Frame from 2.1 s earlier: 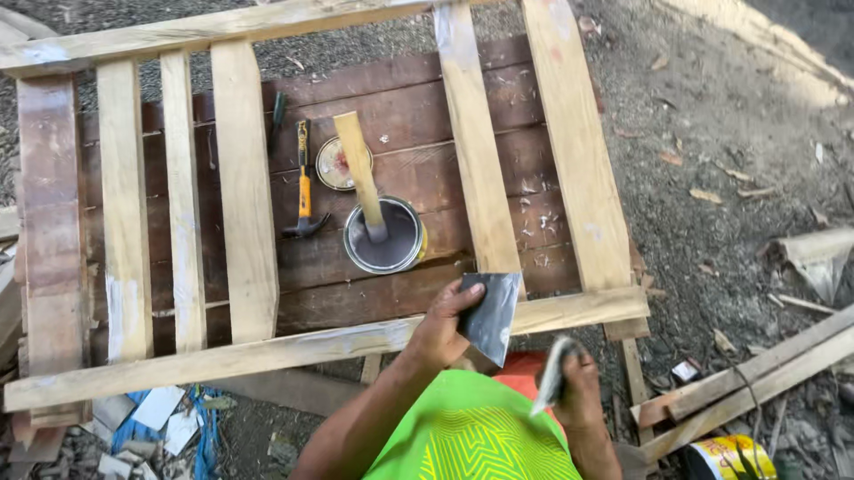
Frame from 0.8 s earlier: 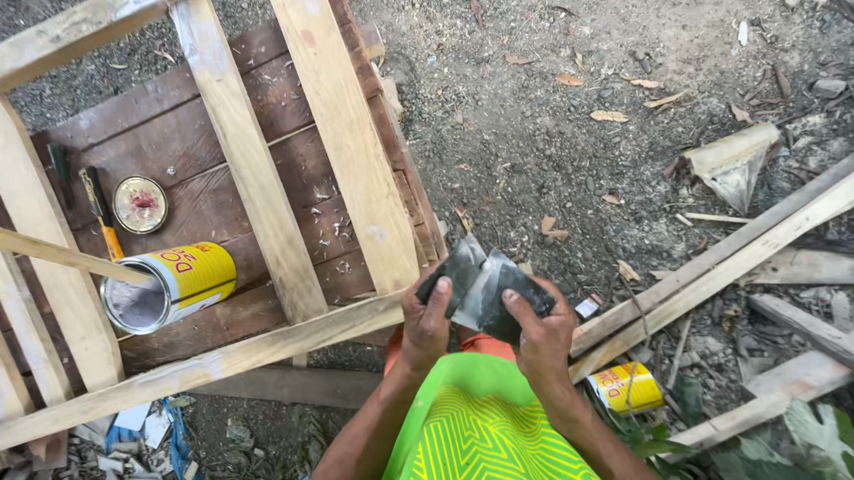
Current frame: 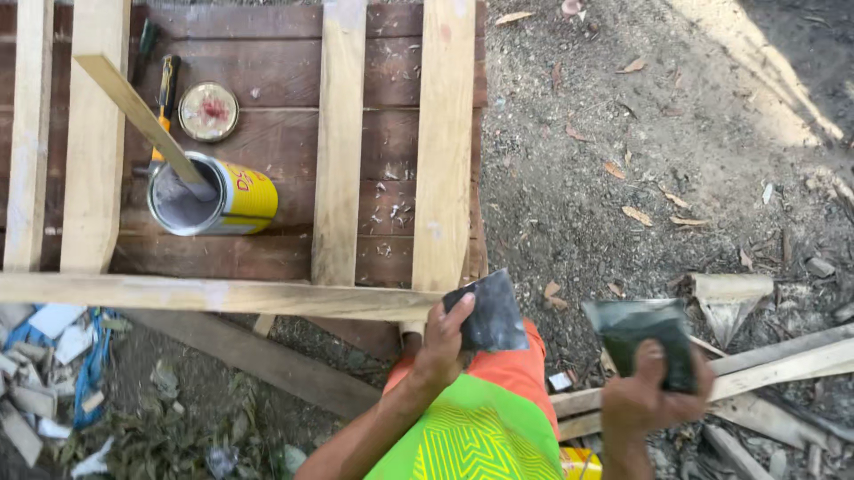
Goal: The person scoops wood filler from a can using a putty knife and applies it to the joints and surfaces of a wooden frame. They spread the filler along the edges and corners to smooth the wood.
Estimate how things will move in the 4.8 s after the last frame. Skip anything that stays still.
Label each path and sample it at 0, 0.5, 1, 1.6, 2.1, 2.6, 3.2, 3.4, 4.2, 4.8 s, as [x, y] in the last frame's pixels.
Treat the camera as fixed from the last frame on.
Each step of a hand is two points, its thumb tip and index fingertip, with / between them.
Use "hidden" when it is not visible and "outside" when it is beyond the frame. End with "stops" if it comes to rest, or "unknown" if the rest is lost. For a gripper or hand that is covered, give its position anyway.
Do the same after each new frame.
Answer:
dark metal putty scraper: [486, 313] [640, 204] outside [526, 122] [443, 151] [438, 288] [419, 400] [421, 390] [416, 393] [422, 386]
filler-coated putty scraper: [640, 340] [670, 298] outside [682, 94] [492, 113] [391, 132] [348, 207] [349, 209] [328, 213] [331, 253]
left hand: [470, 295]/[487, 295] [616, 179]/[633, 183] [840, 39]/outside [488, 136]/[486, 129] [439, 164]/[432, 153] [420, 313]/[436, 301] [409, 436]/[424, 424] [408, 423]/[422, 414] [407, 423]/[421, 411] [419, 419]/[433, 404]
right hand: [653, 341]/[671, 342] [664, 291]/[664, 279] [828, 154]/[827, 159] [688, 78]/[688, 64] [486, 109]/[484, 106] [398, 129]/[384, 134] [362, 193]/[352, 212] [356, 202]/[351, 216] [335, 204]/[331, 217] [348, 247]/[337, 266]

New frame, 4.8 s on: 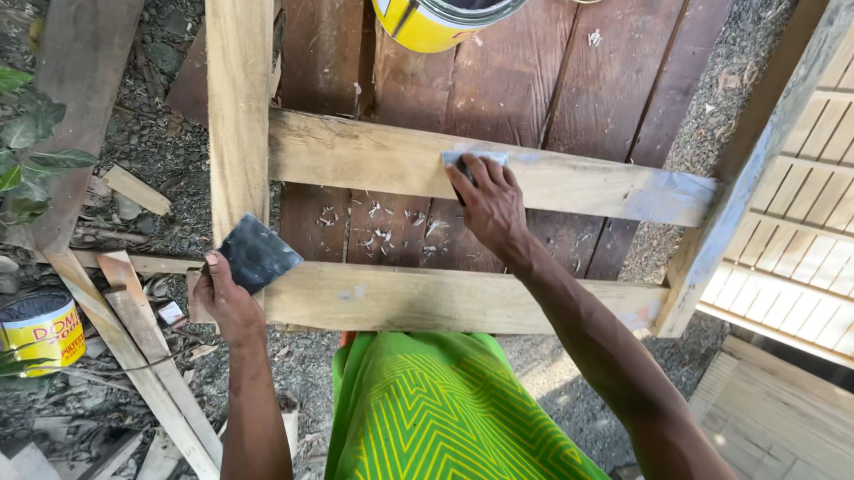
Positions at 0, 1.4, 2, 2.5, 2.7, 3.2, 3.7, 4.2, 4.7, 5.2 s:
dark metal putty scraper: [256, 255] [267, 263] [267, 261] [270, 259] [273, 260] [324, 266] [307, 253] [286, 244] [281, 240] [277, 240]
filler-coated putty scraper: [470, 165] [362, 157] [327, 154] [435, 166] [375, 149] [333, 256] [393, 266] [373, 190] [372, 149] [348, 142]
left hand: [208, 263]/[230, 268] [227, 263]/[249, 291] [228, 259]/[249, 284] [231, 262]/[250, 286] [239, 261]/[255, 285] [305, 262]/[311, 249] [285, 261]/[305, 261] [253, 250]/[277, 244] [249, 244]/[268, 264] [249, 240]/[265, 258]
right hand: [471, 196]/[449, 171] [366, 188]/[344, 154] [318, 183]/[298, 147] [419, 180]/[424, 156] [376, 152]/[374, 124] [337, 279]/[323, 249] [395, 274]/[398, 242] [383, 216]/[373, 181] [365, 186]/[343, 142] [343, 188]/[320, 134]

